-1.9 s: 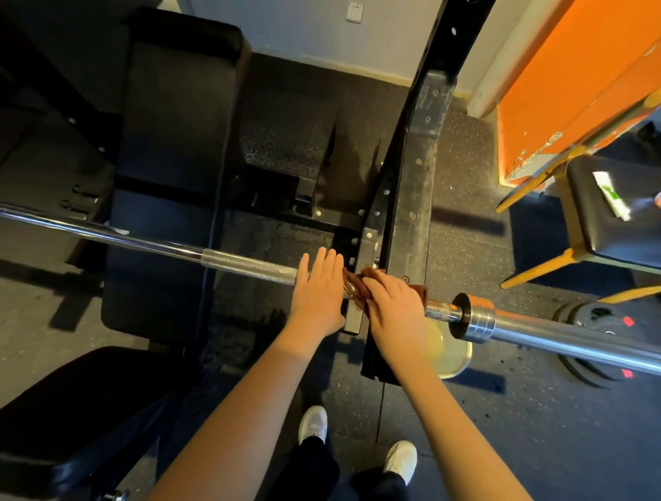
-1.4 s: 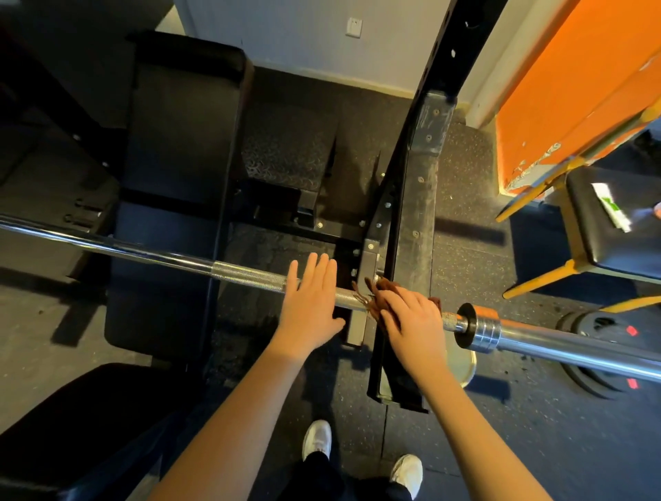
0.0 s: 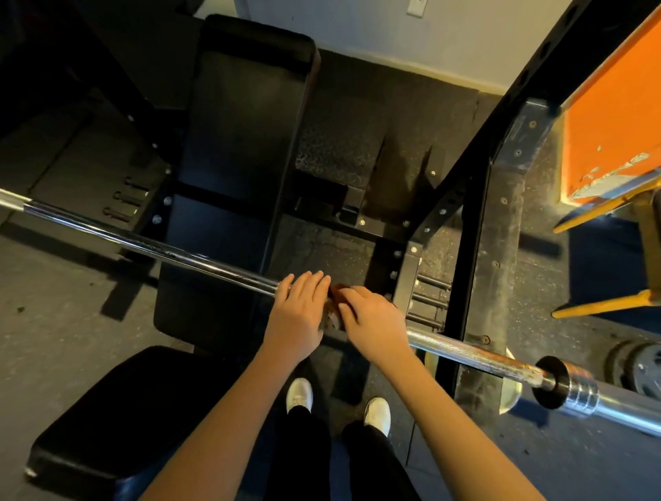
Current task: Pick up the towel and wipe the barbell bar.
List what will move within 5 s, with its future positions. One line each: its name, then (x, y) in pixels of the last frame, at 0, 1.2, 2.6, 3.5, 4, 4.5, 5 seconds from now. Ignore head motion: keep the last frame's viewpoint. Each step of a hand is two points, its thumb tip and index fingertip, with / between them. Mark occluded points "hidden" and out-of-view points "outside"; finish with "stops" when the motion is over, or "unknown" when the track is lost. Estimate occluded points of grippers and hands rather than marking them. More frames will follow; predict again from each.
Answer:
brown towel: (343, 305) (363, 322) (399, 302) (400, 287) (415, 279) (398, 272) (364, 250)
steel barbell: (170, 254) (156, 254) (156, 243) (163, 228) (170, 217) (183, 209) (187, 209)
left hand: (316, 327)/(321, 283) (322, 325)/(315, 310) (322, 295)/(314, 264) (328, 271)/(322, 242) (331, 253)/(325, 230) (339, 235)/(331, 218) (338, 232)/(331, 228)
right hand: (339, 301)/(336, 284) (341, 287)/(345, 295) (401, 311)/(403, 304) (400, 305)/(400, 290) (410, 291)/(417, 277) (379, 290)/(387, 267) (346, 256)/(351, 252)

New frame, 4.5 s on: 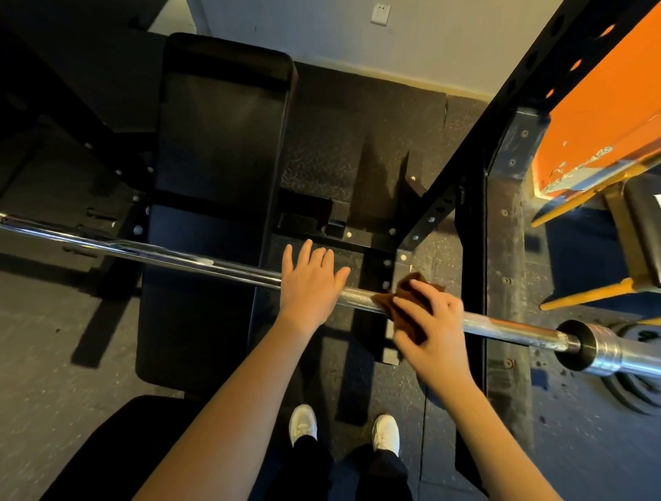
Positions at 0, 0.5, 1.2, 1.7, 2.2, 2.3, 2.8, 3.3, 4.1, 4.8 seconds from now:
brown towel: (413, 304) (373, 281) (368, 281) (381, 284) (360, 273) (362, 273) (361, 280) (360, 268) (366, 272) (368, 277)
left hand: (344, 267)/(331, 247) (341, 264)/(332, 258) (341, 257)/(330, 254) (342, 253)/(330, 250) (341, 255)/(328, 252) (339, 253)/(325, 248) (340, 249)/(326, 242) (342, 246)/(325, 238) stops
right hand: (394, 325)/(399, 298) (354, 290)/(358, 284) (364, 295)/(365, 288) (379, 305)/(381, 294) (367, 264)/(367, 271) (364, 274)/(364, 269) (363, 282)/(364, 283) (363, 255)/(364, 270) (365, 260)/(367, 267) (370, 272)/(366, 259)

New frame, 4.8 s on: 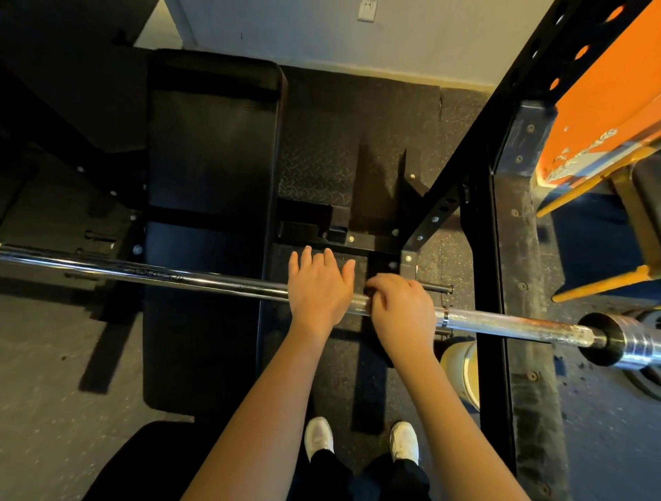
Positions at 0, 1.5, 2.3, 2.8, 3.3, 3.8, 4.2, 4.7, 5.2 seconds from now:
brown towel: (376, 293) (400, 296) (427, 284) (396, 277) (378, 273) (385, 273) (387, 266) (409, 275) (414, 296)
steel barbell: (163, 277) (160, 276) (165, 267) (174, 262) (168, 260) (164, 258) (167, 250) (166, 256) (163, 272)
left hand: (347, 260)/(327, 250) (339, 272)/(333, 264) (337, 254)/(331, 250) (338, 246)/(330, 242) (338, 241)/(332, 234) (336, 246)/(327, 240) (331, 236)/(317, 231) (330, 246)/(315, 236) (333, 261)/(319, 240)
right hand: (378, 288)/(373, 274) (381, 297)/(388, 296) (404, 288)/(411, 272) (381, 284)/(382, 278) (364, 286)/(368, 274) (371, 290)/(375, 273) (369, 277)/(372, 268) (404, 286)/(403, 271) (415, 305)/(414, 289)

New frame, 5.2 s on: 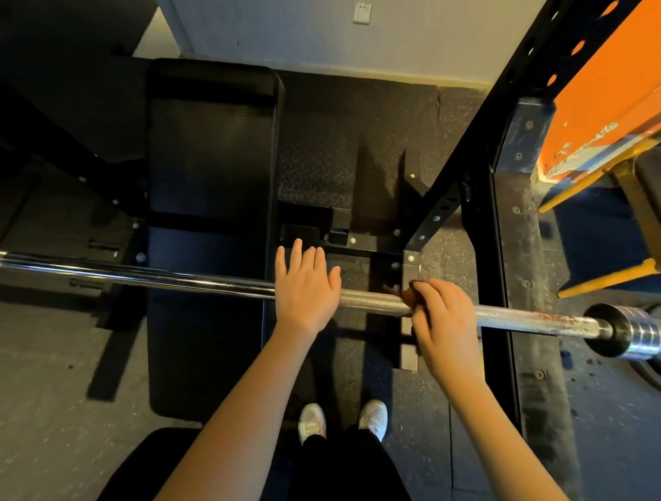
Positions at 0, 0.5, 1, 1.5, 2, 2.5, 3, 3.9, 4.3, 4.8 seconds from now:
brown towel: (417, 296) (406, 303) (370, 303) (373, 310) (370, 317) (359, 329) (370, 338) (374, 350) (319, 340) (303, 355)
steel barbell: (165, 280) (161, 289) (159, 294) (158, 304) (157, 314) (149, 322) (143, 329) (161, 345) (159, 350) (154, 355)
left hand: (334, 263)/(320, 243) (331, 274)/(316, 259) (331, 276)/(314, 259) (329, 289)/(313, 272) (324, 295)/(306, 269) (322, 305)/(309, 284) (317, 314)/(305, 296) (315, 328)/(303, 301) (291, 333)/(279, 307) (268, 351)/(255, 309)
right hand: (418, 306)/(417, 289) (395, 312)/(397, 302) (362, 307)/(364, 296) (368, 311)/(371, 305) (359, 324)/(364, 324) (351, 306)/(354, 309) (362, 342)/(364, 336) (370, 360)/(373, 342) (313, 355)/(317, 330) (299, 374)/(300, 344)

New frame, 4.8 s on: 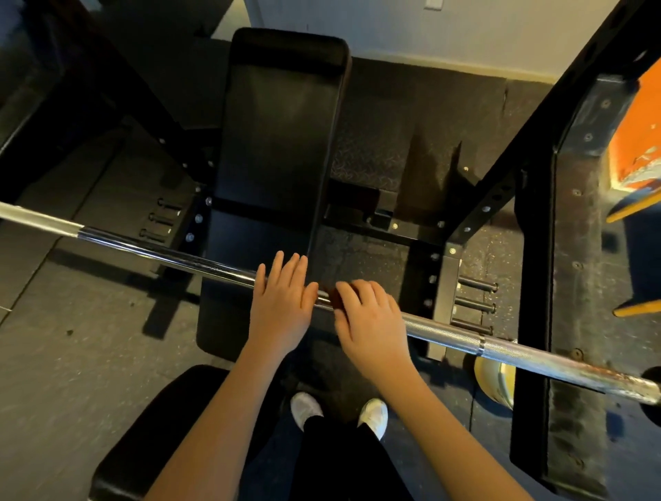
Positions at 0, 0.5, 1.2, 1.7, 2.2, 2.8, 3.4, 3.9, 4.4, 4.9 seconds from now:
brown towel: (342, 297) (344, 306) (280, 287) (257, 281) (239, 282) (216, 286) (226, 302) (223, 296) (186, 276) (180, 276)
steel barbell: (219, 271) (214, 273) (195, 275) (196, 273) (192, 274) (190, 282) (190, 289) (193, 284) stops
left hand: (313, 284)/(303, 253) (285, 286)/(267, 258) (201, 287)/(195, 264) (189, 274)/(179, 248) (181, 268)/(181, 251) (168, 277)/(165, 251) (149, 272)/(140, 247) (149, 258)/(150, 238) (140, 250)/(140, 230) (131, 252)/(143, 235)
right hand: (336, 313)/(340, 288) (340, 330)/(343, 297) (271, 300)/(279, 269) (246, 283)/(258, 259) (216, 301)/(238, 251) (193, 301)/(214, 263) (211, 326)/(230, 280) (205, 313)/(227, 269) (160, 290)/(190, 255) (159, 288)/(189, 251)

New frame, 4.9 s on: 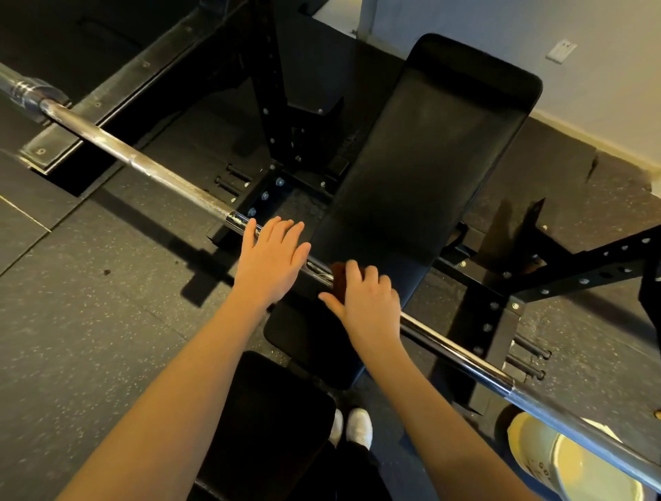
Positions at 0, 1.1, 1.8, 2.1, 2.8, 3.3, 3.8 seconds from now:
brown towel: (342, 281) (332, 274) (346, 277) (349, 282) (311, 256) (341, 281) (316, 260)
steel barbell: (351, 288) (353, 291) (361, 287) (347, 277) (353, 280) (362, 289) (337, 281)
left hand: (305, 242)/(298, 221) (270, 232)/(265, 208) (268, 218)/(265, 197) (256, 212)/(250, 192) (257, 205)/(254, 189) (252, 214)/(245, 193) (253, 223)/(259, 208)
right hand: (322, 288)/(353, 256) (316, 285)/(335, 256) (328, 294)/(349, 258) (328, 290)/(358, 262) (292, 268)/(321, 239) (322, 297)/(348, 268) (303, 262)/(327, 252)

